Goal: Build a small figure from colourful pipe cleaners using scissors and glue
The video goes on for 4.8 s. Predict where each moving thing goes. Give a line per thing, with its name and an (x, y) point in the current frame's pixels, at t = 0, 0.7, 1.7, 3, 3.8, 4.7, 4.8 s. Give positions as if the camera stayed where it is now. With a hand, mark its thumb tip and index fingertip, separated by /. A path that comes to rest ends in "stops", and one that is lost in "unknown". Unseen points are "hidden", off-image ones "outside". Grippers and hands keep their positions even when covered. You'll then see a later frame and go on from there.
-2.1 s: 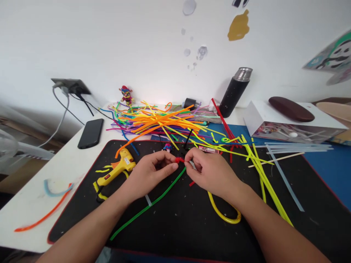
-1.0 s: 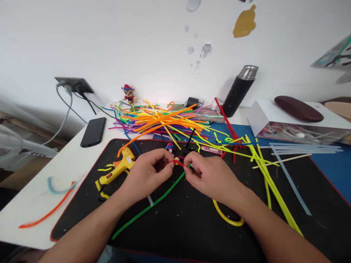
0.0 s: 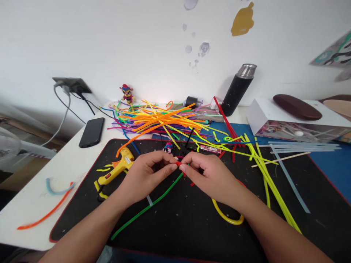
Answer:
left hand: (177, 165)/(177, 168) (176, 166)/(178, 166) (174, 167)/(175, 169) (174, 161)/(169, 167) (175, 168)/(176, 166) (169, 154)/(165, 157) (172, 157)/(168, 159)
right hand: (182, 167)/(183, 174) (182, 167)/(183, 174) (181, 169)/(181, 174) (179, 168)/(179, 170) (179, 168)/(186, 176) (179, 163)/(183, 164) (178, 164)/(181, 166)

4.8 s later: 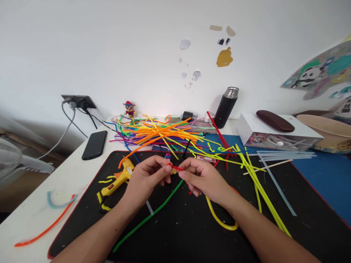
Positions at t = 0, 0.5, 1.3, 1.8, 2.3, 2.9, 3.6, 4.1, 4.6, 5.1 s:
left hand: (172, 165)/(168, 168) (177, 169)/(170, 172) (167, 166)/(171, 167) (165, 167)/(170, 167) (173, 170)/(175, 172) (175, 174)/(179, 176) (171, 164)/(168, 165) (174, 167)/(171, 169) (178, 172)/(173, 174) (178, 173)/(175, 174)
right hand: (178, 171)/(180, 173) (181, 165)/(183, 168) (182, 163)/(183, 169) (180, 166)/(181, 171) (180, 169)/(183, 172) (181, 175)/(184, 176) (181, 167)/(179, 171) (179, 170)/(179, 173) (178, 171)/(180, 176) (178, 173)/(180, 178)

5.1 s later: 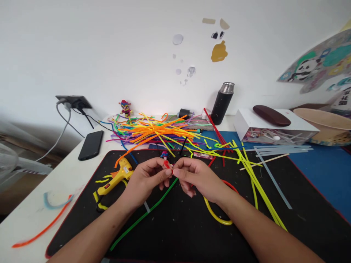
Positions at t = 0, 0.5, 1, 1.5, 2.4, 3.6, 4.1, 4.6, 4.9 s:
short red pipe cleaner piece: (167, 165) (168, 167) (168, 168) (166, 163) (170, 169) (172, 167) (172, 167) (171, 170) (171, 171)
left hand: (172, 170)/(170, 171) (173, 172)/(171, 172) (175, 171)/(172, 173) (170, 166)/(167, 169) (167, 163)/(165, 167) (171, 168)/(166, 170) (171, 166)/(168, 171) (171, 168)/(168, 172) (170, 169)/(168, 175)
right hand: (172, 170)/(175, 176) (172, 172)/(176, 177) (172, 169)/(177, 175) (173, 165)/(176, 171) (173, 171)/(178, 175) (175, 165)/(178, 167) (176, 166)/(178, 169) (176, 174)/(179, 178) (177, 178)/(179, 181)

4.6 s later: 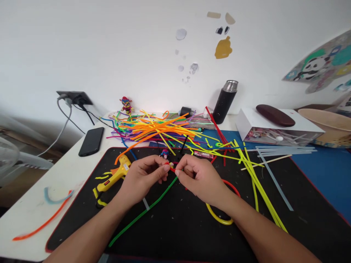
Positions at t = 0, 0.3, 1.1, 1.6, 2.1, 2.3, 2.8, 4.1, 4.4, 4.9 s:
left hand: (171, 166)/(168, 170) (170, 168)/(168, 173) (172, 168)/(167, 172) (173, 170)/(167, 175) (173, 169)/(169, 176) (172, 170)/(170, 176) (171, 170)/(170, 175) (173, 169)/(168, 175) (172, 172)/(170, 178) (169, 165)/(166, 171)
right hand: (176, 173)/(179, 176) (177, 176)/(179, 179) (176, 165)/(177, 167) (176, 166)/(180, 170) (176, 175)/(180, 176) (176, 178)/(180, 178) (174, 178)/(178, 178) (176, 171)/(178, 174) (177, 177)/(179, 179) (173, 169)/(175, 172)

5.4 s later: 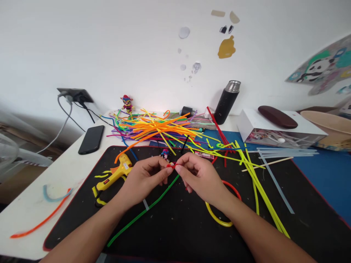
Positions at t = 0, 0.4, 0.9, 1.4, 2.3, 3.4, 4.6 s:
right hand: (176, 167)/(177, 168) (177, 170)/(178, 173) (178, 176)/(178, 177) (176, 167)/(176, 168) (178, 173)/(181, 177) (176, 167)/(177, 169) (176, 170)/(178, 171)

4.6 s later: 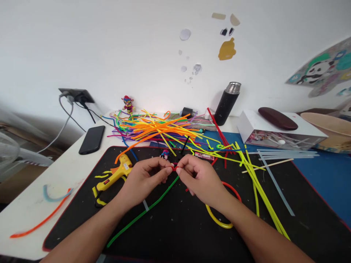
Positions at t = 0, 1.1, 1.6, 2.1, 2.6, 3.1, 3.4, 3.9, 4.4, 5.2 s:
short red pipe cleaner piece: (174, 169) (172, 166) (173, 168) (173, 167) (173, 170) (171, 177) stops
left hand: (174, 168)/(172, 173) (170, 164)/(165, 171) (172, 167)/(168, 174) (171, 166)/(169, 173) (172, 170)/(171, 170) (171, 175)/(170, 177) stops
right hand: (176, 171)/(179, 173) (176, 164)/(177, 167) (175, 170)/(174, 171) (176, 168)/(177, 173) (175, 169)/(178, 174) (171, 175)/(177, 181) (171, 176)/(176, 182) stops

